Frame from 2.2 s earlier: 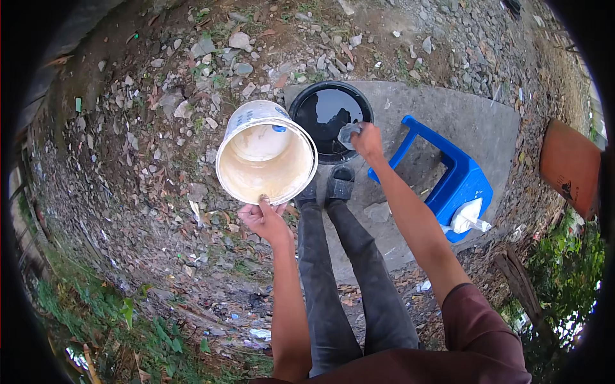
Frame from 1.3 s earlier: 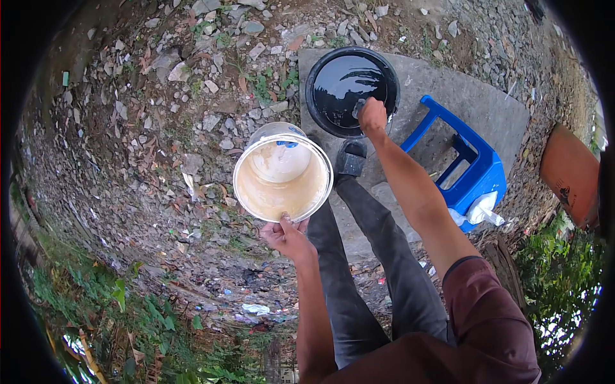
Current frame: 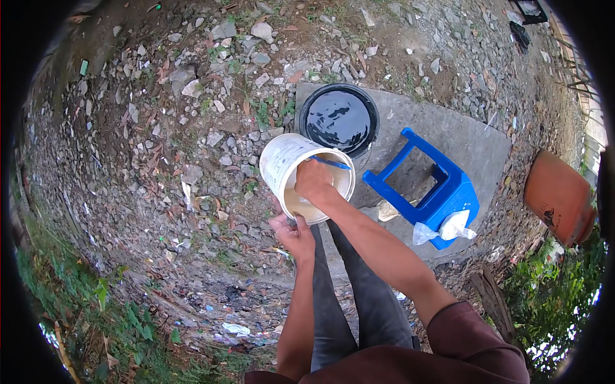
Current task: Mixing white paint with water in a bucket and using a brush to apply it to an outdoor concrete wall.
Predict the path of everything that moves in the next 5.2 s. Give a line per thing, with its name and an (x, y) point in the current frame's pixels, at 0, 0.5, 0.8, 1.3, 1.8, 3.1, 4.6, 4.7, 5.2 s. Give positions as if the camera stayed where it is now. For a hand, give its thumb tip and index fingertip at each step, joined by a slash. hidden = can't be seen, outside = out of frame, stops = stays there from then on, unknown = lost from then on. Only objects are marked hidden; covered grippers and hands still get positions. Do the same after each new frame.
white paint bucket: (306, 179) (303, 189) (291, 183) (301, 173) (338, 180) (471, 378) outside stops
clear plastic cup: (324, 190) (308, 201) (311, 200) (431, 206) (459, 198) (491, 236) stops
blue-handled paintbrush: (327, 161) (323, 169) (306, 160) (324, 159) (364, 171) (488, 338) (496, 334) (451, 326) (404, 356)
left hand: (300, 217)/(291, 216) (295, 223)/(286, 223) (278, 218)/(269, 225) (274, 205)/(262, 203) (300, 202)/(286, 195) outside outside outside outside
right hand: (302, 178)/(303, 173) (307, 188)/(310, 179) (325, 205)/(320, 190) (433, 220)/(437, 211) (460, 203)/(460, 204) (464, 360)/(486, 327) (479, 349)/(483, 331) (448, 341)/(453, 320) (433, 354)/(441, 333)

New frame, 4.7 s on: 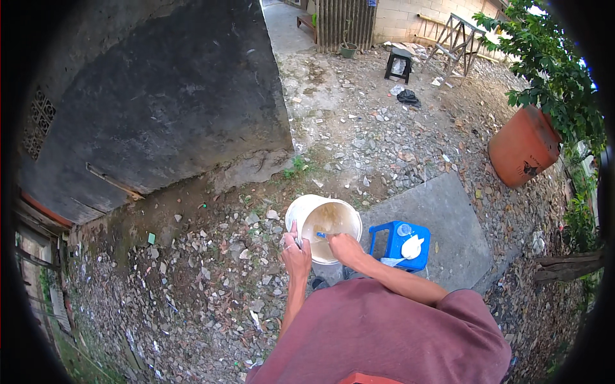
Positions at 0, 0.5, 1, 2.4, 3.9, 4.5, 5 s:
blue-handled paintbrush: (322, 235) (312, 242) (310, 241) (311, 230) (319, 217) (323, 221) (318, 222)
left hand: (302, 239)/(295, 238) (296, 239)/(289, 238) (296, 240)/(289, 239) (290, 237)/(283, 235) (305, 235)/(297, 229) (303, 232)/(296, 228) (305, 233)/(298, 223)
right hand: (332, 242)/(333, 239) (326, 244)/(322, 238) (323, 243)/(321, 240) (324, 232)/(320, 228) (324, 223)/(320, 220) (330, 226)/(330, 224) (327, 229)/(325, 226)

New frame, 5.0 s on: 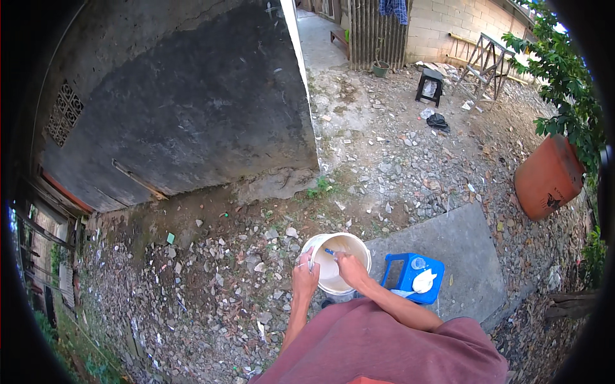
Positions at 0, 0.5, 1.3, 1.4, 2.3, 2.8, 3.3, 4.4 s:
blue-handled paintbrush: (330, 252) (336, 246) (331, 252) (332, 251) (333, 259) (342, 251) (344, 251) (338, 259)

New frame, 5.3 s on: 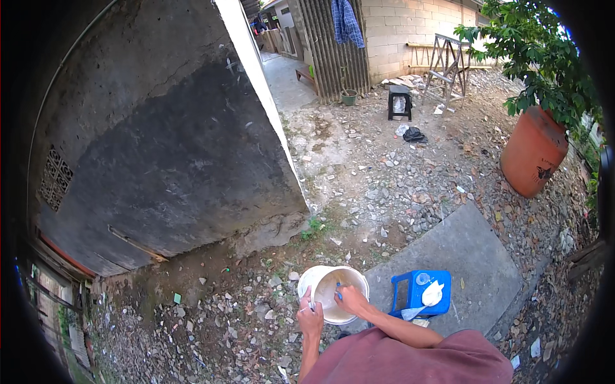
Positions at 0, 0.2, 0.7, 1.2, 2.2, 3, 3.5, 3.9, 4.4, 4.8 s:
white paint bucket: (333, 294) (332, 297) (331, 296) (331, 295) (333, 293) (336, 291) (336, 296) (330, 298) (315, 309) (311, 303)
blue-handled paintbrush: (338, 289) (337, 300) (335, 296) (335, 297) (337, 295) (330, 290) (341, 287) (334, 300) (324, 312) (330, 314)
left hand: (316, 303)/(310, 299) (316, 305)/(309, 297) (314, 306)/(307, 295) (316, 304)/(308, 292) (315, 301)/(308, 291) (317, 303)/(310, 287) (316, 308)/(311, 297) (312, 314)/(305, 307) (299, 326)/(295, 323) (290, 318)/(286, 317)
right hand: (336, 295)/(339, 292) (334, 300)/(336, 300) (333, 299)/(336, 300) (334, 297)/(335, 298) (333, 298)/(336, 298) (327, 293)/(327, 290) (338, 287)/(339, 288) (334, 300)/(333, 303) (323, 318)/(324, 315) (328, 311)/(325, 306)

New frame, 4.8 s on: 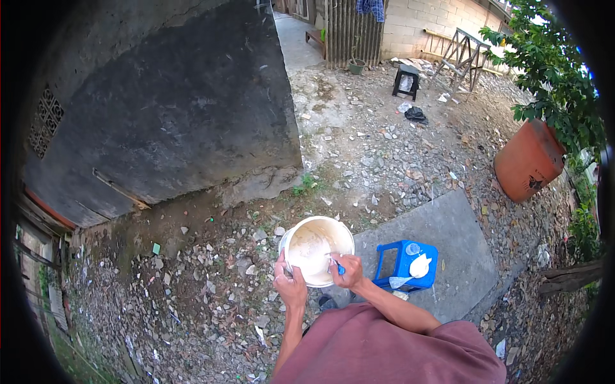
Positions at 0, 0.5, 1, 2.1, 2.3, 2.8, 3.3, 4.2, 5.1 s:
white paint bucket: (317, 251) (318, 249) (326, 249) (334, 269) (333, 271) (322, 281) (314, 292) (257, 266) (222, 163)
blue-handled paintbrush: (335, 264) (338, 254) (345, 251) (355, 251) (354, 251) (340, 255) (324, 276) (263, 258) (229, 152)
left hand: (293, 265)/(289, 265) (290, 258)/(282, 258) (321, 280)/(283, 246) (334, 279)/(329, 268) (332, 282)/(326, 270) (315, 289)/(309, 280) (301, 293)/(287, 296) (232, 257)/(232, 265) (204, 158)/(194, 164)
right hand: (334, 261)/(332, 255) (343, 247)/(339, 245) (360, 246)/(357, 240) (349, 245)/(343, 242) (347, 245)/(341, 243) (330, 255)/(325, 253) (309, 274)/(305, 269) (264, 258)/(254, 251) (237, 147)/(235, 140)

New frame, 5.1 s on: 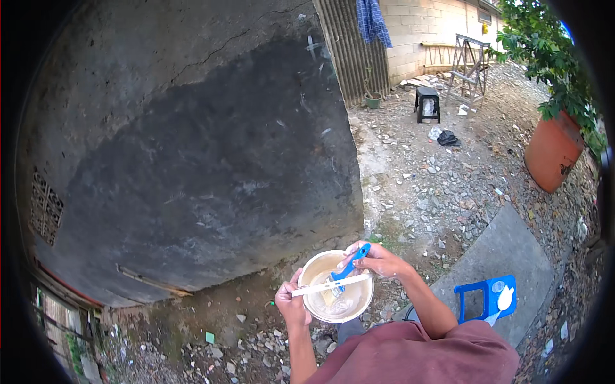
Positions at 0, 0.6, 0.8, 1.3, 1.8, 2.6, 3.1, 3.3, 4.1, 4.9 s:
white paint bucket: (336, 287) (298, 223) (297, 216) (302, 202) (328, 176) (339, 172) (323, 173) (321, 175) (310, 169) (305, 173)
blue-handled paintbrush: (344, 272) (312, 203) (311, 199) (293, 181) (324, 157) (333, 152) (329, 173) (328, 176) (335, 110) (332, 56)
left hand: (305, 284)/(294, 295) (270, 214)/(261, 224) (273, 209)/(264, 220) (282, 199)/(274, 209) (309, 175)/(300, 186) (315, 170)/(308, 177) (297, 169)/(292, 176) (294, 172)/(288, 179) (280, 164)/(274, 171) (279, 166)/(272, 174)
right hand: (355, 263)/(347, 254) (341, 194)/(339, 189) (329, 191)/(328, 188) (302, 191)/(299, 187) (333, 166)/(330, 163) (344, 152)/(338, 149) (319, 166)/(325, 174) (316, 167)/(321, 177) (361, 93)/(355, 99) (335, 54)/(337, 54)

